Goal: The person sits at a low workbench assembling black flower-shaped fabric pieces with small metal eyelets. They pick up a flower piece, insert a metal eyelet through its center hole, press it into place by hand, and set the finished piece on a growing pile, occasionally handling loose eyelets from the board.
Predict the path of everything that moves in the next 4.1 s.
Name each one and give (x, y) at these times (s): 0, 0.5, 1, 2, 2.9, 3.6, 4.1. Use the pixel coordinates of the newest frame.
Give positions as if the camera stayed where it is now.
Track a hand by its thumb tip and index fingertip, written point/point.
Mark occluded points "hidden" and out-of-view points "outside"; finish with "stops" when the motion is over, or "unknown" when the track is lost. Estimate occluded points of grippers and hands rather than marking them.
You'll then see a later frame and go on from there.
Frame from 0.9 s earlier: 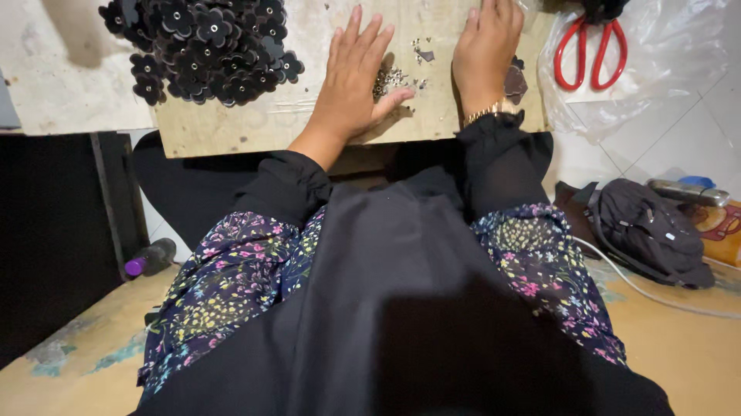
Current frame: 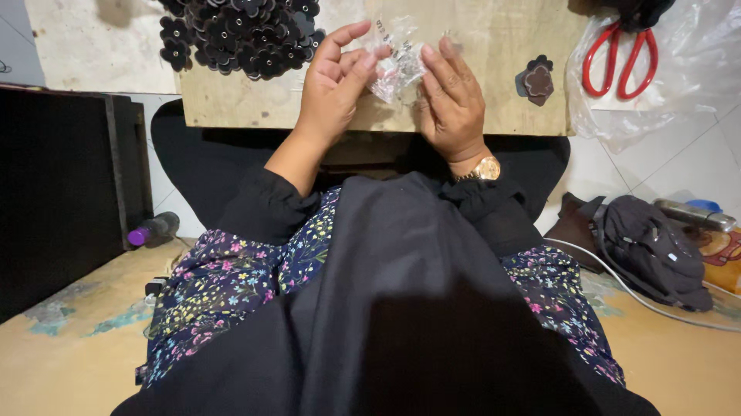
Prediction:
small clear plastic bag: (396, 60) (392, 67) (391, 66) (329, 116) (278, 132) (303, 134) (312, 133)
left hand: (371, 57)/(367, 21) (353, 76)/(352, 39) (343, 71)/(333, 34) (269, 99)/(287, 93) (246, 111)/(245, 80) (264, 104)/(290, 86) (269, 98)/(296, 88)
right hand: (421, 82)/(423, 72) (424, 81)/(432, 71) (434, 64)/(452, 36) (382, 111)/(376, 109) (341, 169)/(336, 156) (353, 80)/(354, 76) unknown

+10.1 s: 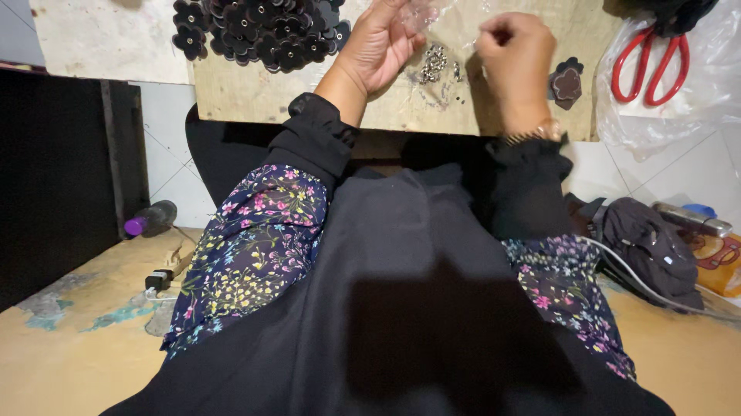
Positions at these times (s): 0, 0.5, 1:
small clear plastic bag: (433, 17) (437, 20) (408, 25)
right hand: (490, 36)/(490, 29) outside/(500, 10) (423, 81)/(416, 59)

